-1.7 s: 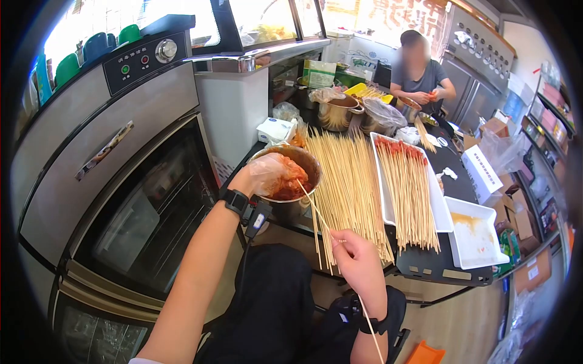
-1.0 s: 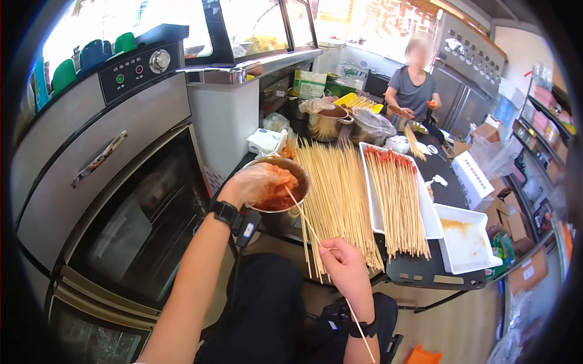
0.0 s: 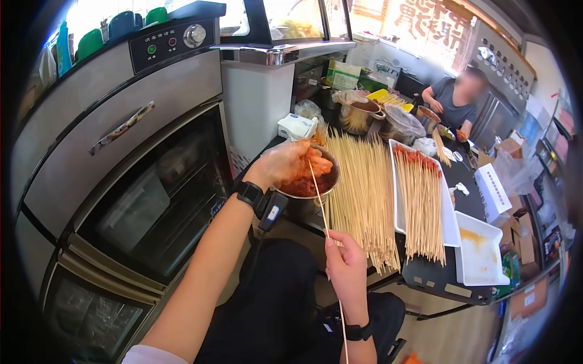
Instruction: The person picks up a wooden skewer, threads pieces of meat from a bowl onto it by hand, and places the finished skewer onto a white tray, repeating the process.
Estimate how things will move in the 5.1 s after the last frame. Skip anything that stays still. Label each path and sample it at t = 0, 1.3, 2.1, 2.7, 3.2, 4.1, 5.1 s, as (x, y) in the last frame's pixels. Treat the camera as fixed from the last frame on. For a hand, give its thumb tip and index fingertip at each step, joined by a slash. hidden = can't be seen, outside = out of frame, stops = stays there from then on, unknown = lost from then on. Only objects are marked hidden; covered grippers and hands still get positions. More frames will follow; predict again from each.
wooden skewer: (332, 257) (339, 257) (324, 245) (311, 244) (310, 246) (298, 243) (289, 233)
left hand: (309, 143)/(320, 155) (314, 149)/(317, 155) (308, 144)/(312, 151) (304, 144)/(310, 153) (308, 145)/(311, 154) (304, 146)/(304, 156) (302, 138)/(306, 152)
right hand: (327, 242)/(324, 237) (333, 237)/(332, 233) (320, 235)/(324, 223) (308, 233)/(310, 228) (306, 232)/(308, 230) (295, 219)/(298, 223) (286, 215)/(289, 218)

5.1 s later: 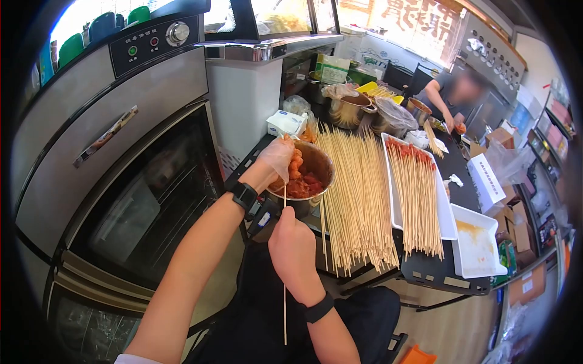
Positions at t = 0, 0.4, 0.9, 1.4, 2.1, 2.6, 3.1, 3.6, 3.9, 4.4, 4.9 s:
wooden skewer: (285, 238) (287, 236) (304, 231) (345, 239) (426, 199) hidden hidden hidden hidden hidden hidden
marinated meat piece: (288, 143) (290, 143) (300, 140) (331, 150) hidden hidden hidden hidden hidden hidden hidden
left hand: (293, 136)/(298, 150) (296, 138)/(298, 157) (289, 130)/(302, 143) (300, 132)/(305, 150) (311, 148)/(309, 162) (312, 153)/(311, 165) (313, 155)/(313, 166) (306, 168)/(292, 171) (306, 169)/(295, 173) (291, 186)/(291, 182) (306, 187)/(308, 184)
right hand: (281, 219)/(284, 223) (284, 214)/(288, 215) (299, 208)/(303, 212) (355, 276)/(354, 269) (428, 208)/(428, 205) (409, 202)/(413, 205) (414, 184)/(416, 188) (410, 216)/(414, 219) (419, 210)/(420, 213) (354, 212)/(358, 213) (377, 205)/(375, 202)

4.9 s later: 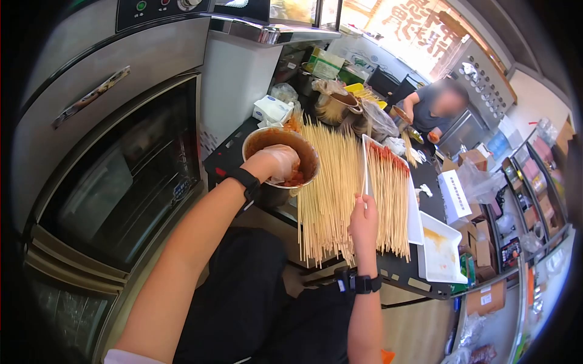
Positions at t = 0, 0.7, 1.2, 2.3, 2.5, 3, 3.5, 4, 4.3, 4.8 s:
wooden skewer: (363, 187) (352, 202) (307, 216) (308, 224) (306, 226) (300, 228) (299, 228) (296, 233) stops
marinated meat piece: hidden (295, 153) (289, 134) (289, 133) (288, 133) (286, 126) stops
left hand: (289, 176)/(291, 174) (296, 161)/(297, 161) (293, 120)/(301, 131) (298, 132)/(300, 142) (295, 128)/(299, 137) (287, 115)/(293, 124) (284, 112)/(292, 124) (290, 115)/(294, 128) stops
right hand: (356, 202)/(354, 199) (340, 228)/(338, 214) (309, 242)/(306, 223) (310, 254)/(309, 236) (308, 255)/(306, 238) (304, 259)/(301, 241) (302, 258)/(300, 241) (299, 263)/(298, 243) stops

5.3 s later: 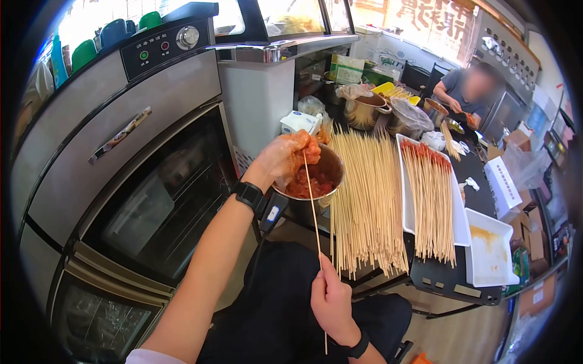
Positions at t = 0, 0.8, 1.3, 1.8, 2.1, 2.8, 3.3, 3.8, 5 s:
wooden skewer: (318, 246) (319, 243) (318, 245) (317, 245) (317, 245) (323, 239) (320, 243) (323, 239) (436, 204)
marinated meat piece: (302, 142) (302, 139) (301, 141) (296, 139) (296, 139) (307, 136) (307, 143) (316, 149) hidden
left hand: (308, 133)/(309, 143) (308, 134)/(310, 146) (302, 129)/(310, 142) (295, 126)/(306, 137) (298, 126)/(309, 139) (308, 127)/(318, 137) (307, 134)/(316, 145) (318, 137)/(328, 154) (317, 176)/(300, 178)
right hand: (319, 276)/(322, 253) (319, 277)/(323, 258) (318, 279)/(322, 259) (318, 282)/(322, 260) (320, 279)/(323, 258) (323, 272)/(326, 252) (321, 277)/(324, 256) (324, 266)/(327, 246) (432, 205)/(433, 203)

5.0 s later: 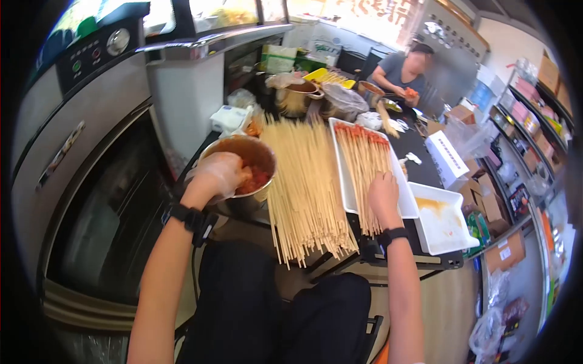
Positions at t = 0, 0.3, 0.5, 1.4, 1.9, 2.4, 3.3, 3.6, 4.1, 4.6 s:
wooden skewer: hidden hidden hidden (302, 214) (270, 230) (266, 240) (266, 244) (267, 244) (278, 243) (267, 238)
marinated meat piece: hidden hidden hidden (238, 153) (223, 138) (225, 137) (226, 140) (226, 140) (229, 145) (235, 138)
left hand: (249, 170)/(233, 174) (235, 184)/(233, 179) (230, 187)/(235, 182) (240, 166)/(242, 166) (230, 134)/(240, 132) (225, 132)/(236, 133) (228, 134)/(236, 136) (228, 134)/(236, 138) (235, 140)/(243, 146) (240, 137)/(249, 146)
right hand: (372, 184)/(374, 181) (314, 196)/(316, 195) (318, 191)/(321, 189) (306, 231)/(296, 218) (279, 251)/(267, 238) (274, 262)/(264, 247) (275, 264)/(269, 249) (275, 265)/(269, 252) (285, 259)/(280, 247) (274, 258)/(270, 243)

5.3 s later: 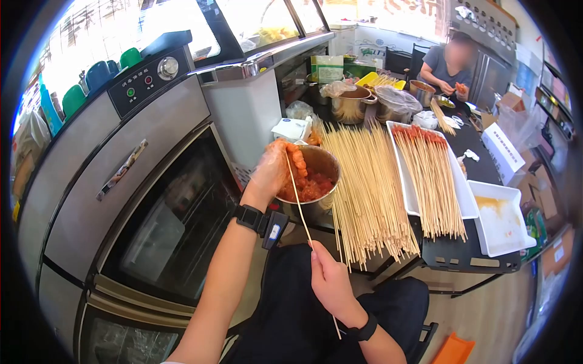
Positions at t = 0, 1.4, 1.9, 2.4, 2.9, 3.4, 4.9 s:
wooden skewer: (308, 236) (333, 222) (433, 172) hidden hidden hidden hidden
wooden skewer: hidden hidden hidden hidden hidden (386, 177) (340, 262)
marinated meat piece: (283, 147) (314, 131) hidden hidden hidden hidden hidden
marinated meat piece: hidden hidden hidden hidden hidden (302, 154) (314, 161)
left hand: (285, 141)/(296, 149) (275, 130)/(302, 148) (304, 134)/(311, 160) (309, 144)/(311, 162) (324, 193)/(318, 189) (309, 157)/(314, 162) (313, 158)/(320, 160)
right hand: (312, 258)/(312, 243) (336, 242)/(338, 224) (430, 174)/(431, 162) (420, 188)/(420, 181) (374, 207)/(376, 207) (390, 228)/(389, 232) (348, 318)/(345, 298)

